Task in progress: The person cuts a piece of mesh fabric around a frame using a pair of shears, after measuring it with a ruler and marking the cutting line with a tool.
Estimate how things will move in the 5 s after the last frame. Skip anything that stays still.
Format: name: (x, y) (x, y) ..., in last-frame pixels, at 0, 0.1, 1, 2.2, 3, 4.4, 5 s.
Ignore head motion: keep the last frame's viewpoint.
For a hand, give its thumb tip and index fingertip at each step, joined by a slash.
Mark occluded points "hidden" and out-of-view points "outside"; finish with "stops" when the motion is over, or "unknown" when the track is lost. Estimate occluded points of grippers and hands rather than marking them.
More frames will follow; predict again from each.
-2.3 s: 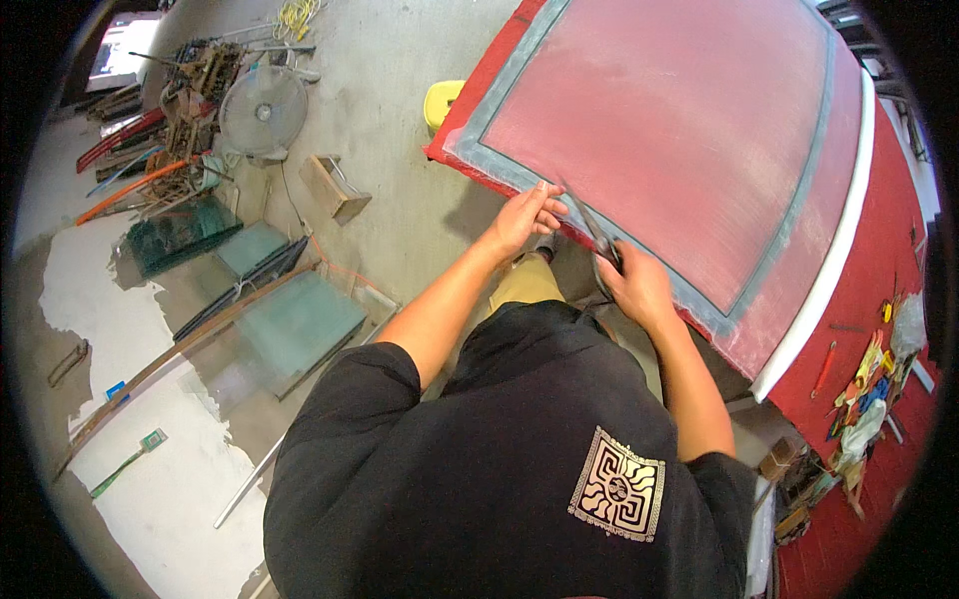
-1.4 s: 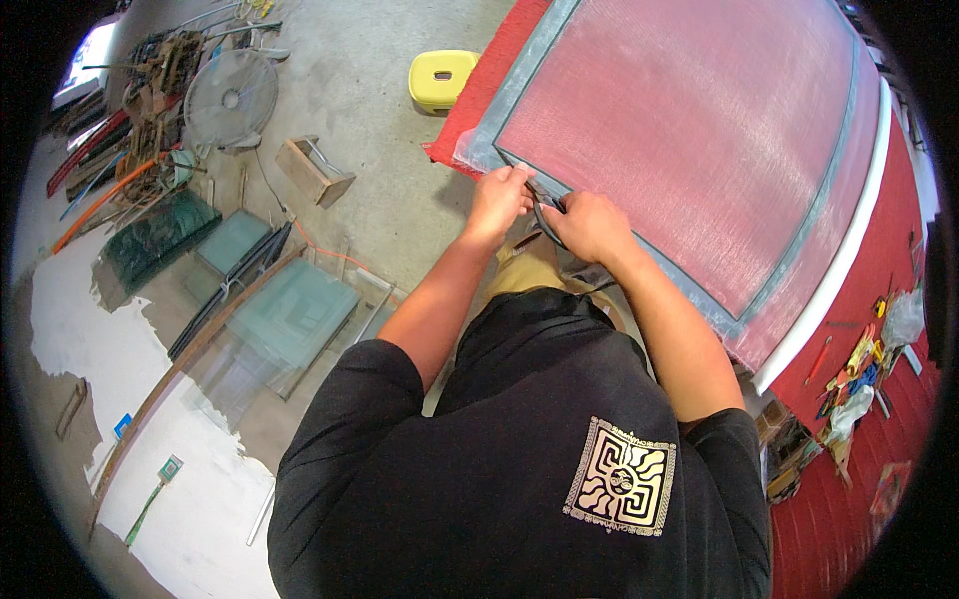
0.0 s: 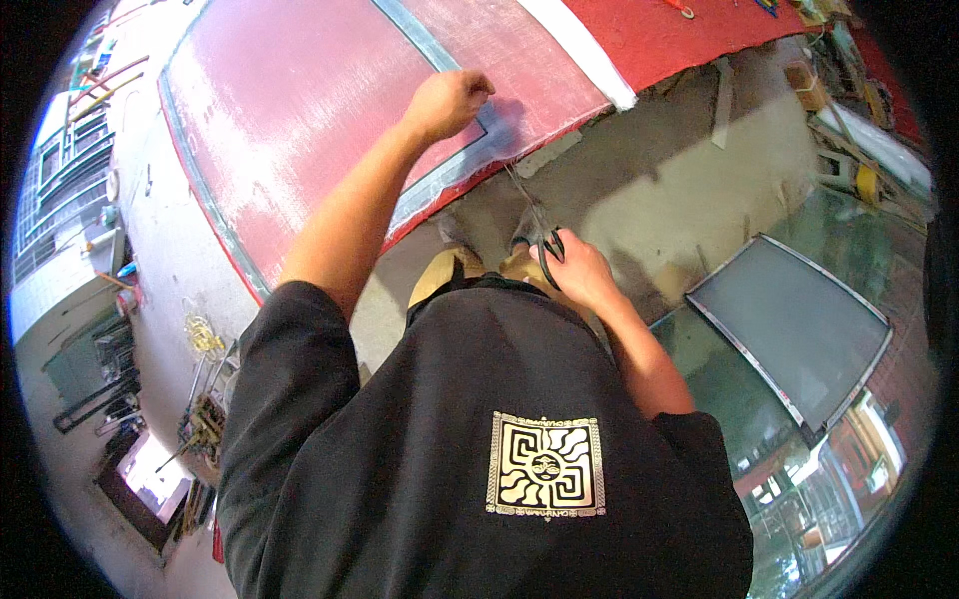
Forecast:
black-handled shears: (539, 225) (535, 213) (524, 192) (571, 227) (524, 186) (525, 170) (506, 144)
left hand: (484, 101)/(484, 96) (482, 118)/(475, 120) (514, 168)/(508, 180) (553, 137)/(560, 142) (553, 134)/(549, 128) (562, 137)/(559, 132) (578, 142)/(574, 140)
right hand: (534, 249)/(559, 247) (533, 236)/(554, 239) (523, 194)/(521, 227) (561, 246)/(583, 248) (520, 209)/(550, 209) (519, 192)/(550, 189) (530, 193)/(535, 176)

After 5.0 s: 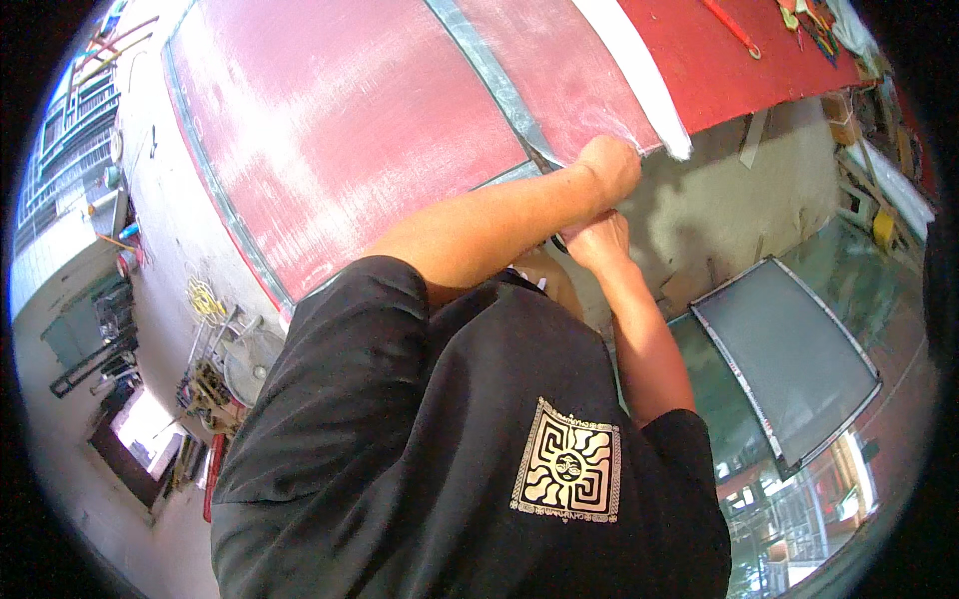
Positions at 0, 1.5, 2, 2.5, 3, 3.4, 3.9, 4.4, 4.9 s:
black-handled shears: (542, 165) (539, 149) (527, 123) (497, 76) (461, 36) (458, 27) (459, 28) (451, 20) outside
white mesh roll with loose sheet: (584, 82) (592, 71) (586, 59) (584, 40) (566, 18) outside outside outside outside
left hand: (620, 177)/(615, 173) (635, 187)/(640, 184) (651, 176)/(654, 175) (680, 182)/(685, 185) (700, 180)/(709, 180) (659, 97)/(676, 78) (570, 98)/(562, 89) (574, 113)/(576, 105) (563, 114)/(565, 118)
right hand: (563, 222)/(569, 201) (547, 199)/(560, 170) (520, 161)/(553, 155) (490, 101)/(533, 108) (452, 56)/(502, 65) (448, 45)/(494, 55) (455, 43)/(498, 50) (445, 34)/(490, 44) (420, 2)/(466, 13)

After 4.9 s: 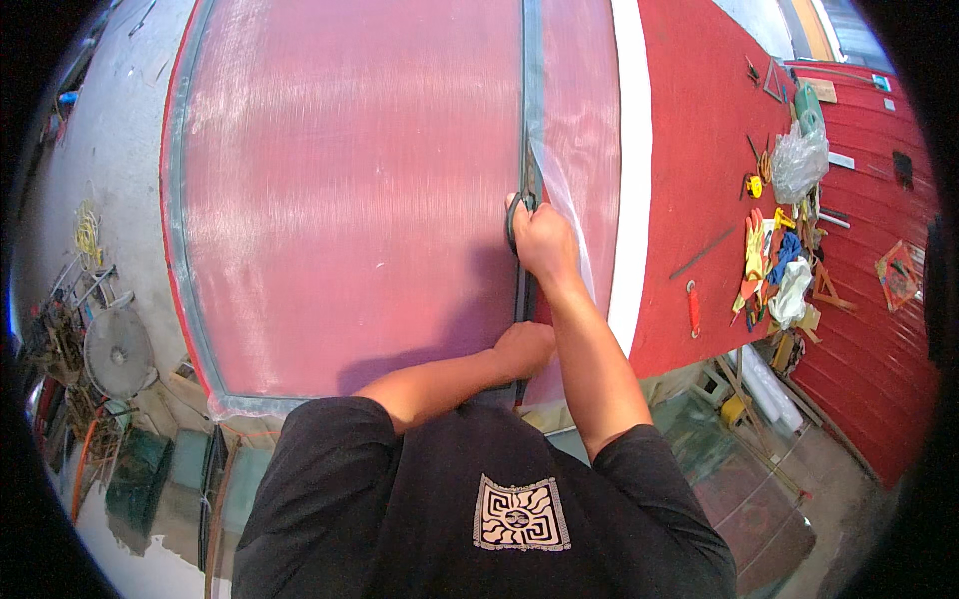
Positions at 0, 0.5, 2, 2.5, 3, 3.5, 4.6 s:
black-handled shears: (529, 183) (530, 136) (535, 83) (535, 47) (535, 18) outside outside
white mesh roll with loose sheet: (596, 180) (601, 143) (602, 99) (603, 75) (608, 67) (610, 33) (605, 88)
left hand: (547, 349)/(545, 348) (552, 349)/(550, 350) (588, 251)/(586, 245) (580, 245)/(581, 241) (580, 247)/(582, 239) (580, 252)/(598, 219) (578, 257)/(606, 221)
right hand: (517, 199)/(536, 225) (519, 147)/(539, 179) (522, 96)/(547, 127) (524, 62)/(546, 93) (525, 30)/(544, 59) outside/(538, 23) outside

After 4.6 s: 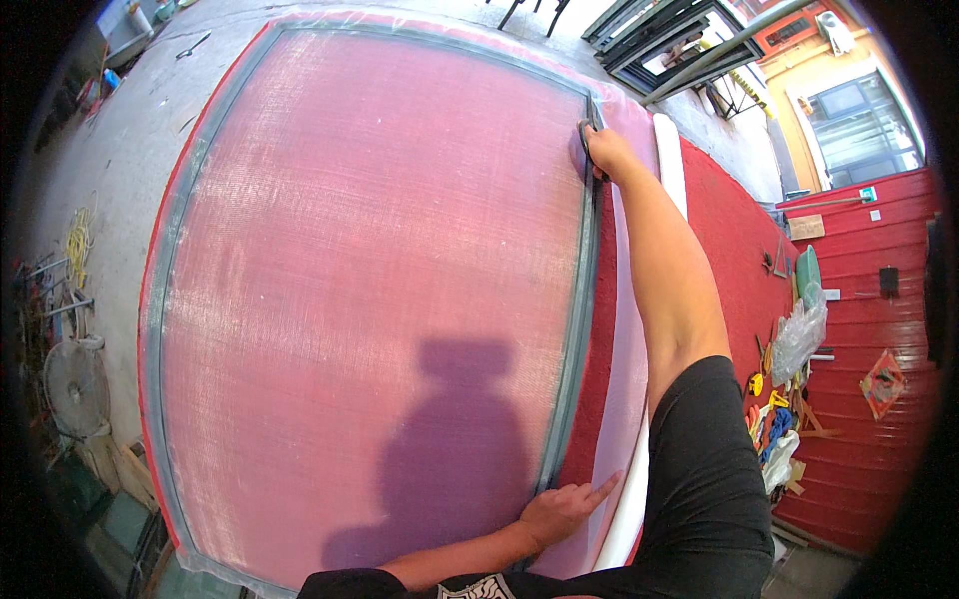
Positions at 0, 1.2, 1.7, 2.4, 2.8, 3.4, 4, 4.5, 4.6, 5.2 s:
black-handled shears: (590, 120) (586, 109) (615, 211) (597, 595) outside outside outside outside outside (622, 550)
white mesh roll with loose sheet: (631, 307) (629, 304) (646, 324) (654, 416) (618, 532) stops
left hand: (583, 502)/(618, 473) (584, 500)/(619, 473) (587, 495)/(618, 468) (584, 491)/(585, 447) (537, 575)/(525, 534) outside/(329, 596) outside/(304, 598) outside outside outside
right hand: (577, 123)/(591, 160) (579, 112)/(583, 149) (607, 202)/(605, 242) outside outside outside outside outside outside (608, 567)/(620, 557)

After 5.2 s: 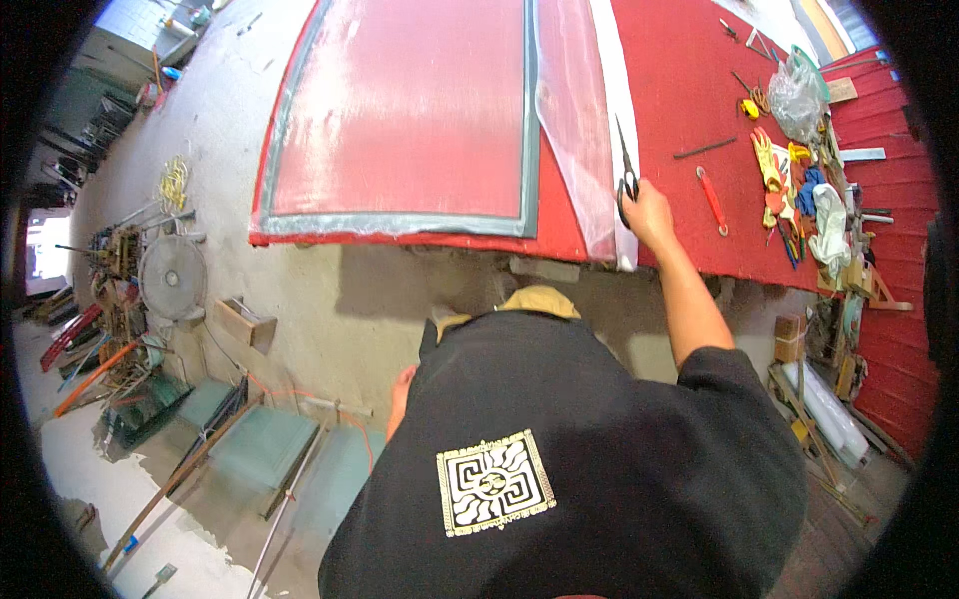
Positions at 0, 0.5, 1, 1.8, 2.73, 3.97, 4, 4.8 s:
black-handled shears: (626, 168) (637, 176) (520, 198) (495, 219) (548, 195) (563, 226) (562, 225) (544, 226)
left hand: (418, 371)/(420, 367) (388, 360)/(388, 357) (370, 376)/(373, 370) (490, 375)/(494, 377) (487, 245)/(492, 253) (502, 235)/(502, 249) (500, 236)/(499, 249) (507, 229)/(510, 244)
right hand: (621, 189)/(636, 194) (622, 189)/(633, 194) (511, 219)/(525, 211) (501, 244)/(510, 226) (570, 213)/(577, 189) (585, 238)/(587, 212) (584, 237)/(586, 211) (562, 242)/(568, 215)

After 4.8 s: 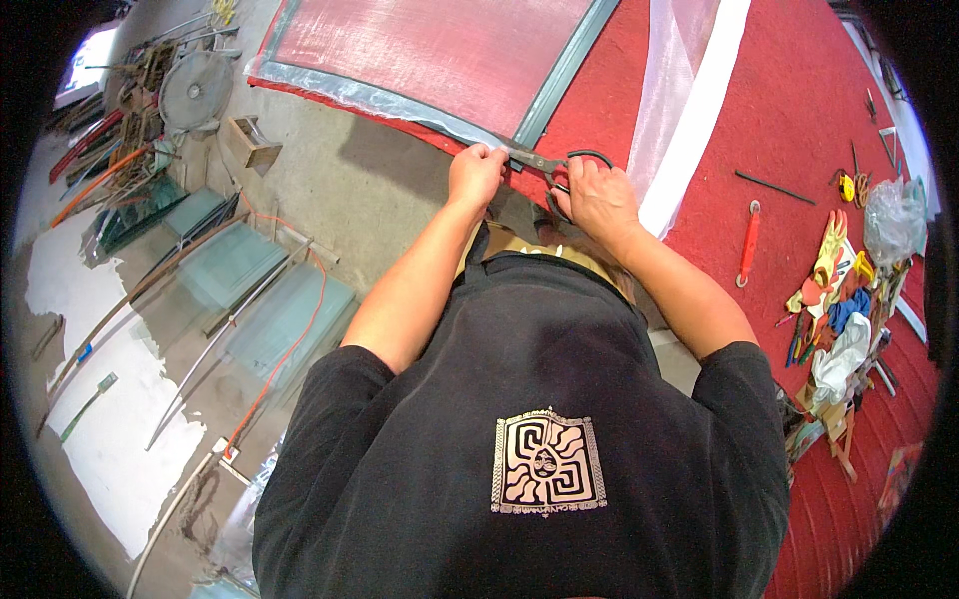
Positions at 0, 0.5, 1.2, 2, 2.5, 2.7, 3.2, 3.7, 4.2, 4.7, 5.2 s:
black-handled shears: (545, 166) (545, 169) (529, 160) (510, 145) (510, 145) (510, 145) (487, 135) (448, 113) (405, 98) (369, 82) (335, 71)
narrow strip of mesh: (378, 103) (377, 103) (379, 104) (380, 103) (379, 99) (380, 100) (383, 102) (380, 103) (380, 107) (365, 107) (352, 108)
left hand: (505, 150)/(503, 166) (504, 152)/(508, 163) (504, 156)/(507, 167) (498, 166)/(505, 174) (500, 162)/(505, 171) (497, 166)/(503, 178) (499, 173)/(502, 182) (488, 188)/(485, 200) (478, 203)/(474, 212) (462, 220)/(454, 223) (461, 231)/(454, 235)
right hand: (556, 192)/(578, 167) (555, 195)/(578, 177) (544, 186)/(565, 168) (523, 167)/(543, 150) (522, 166)/(540, 148) (523, 165)/(540, 147) (499, 154)/(515, 134) (461, 133)/(476, 116) (418, 114)/(431, 94) (380, 96)/(394, 78) (346, 84)/(358, 66)

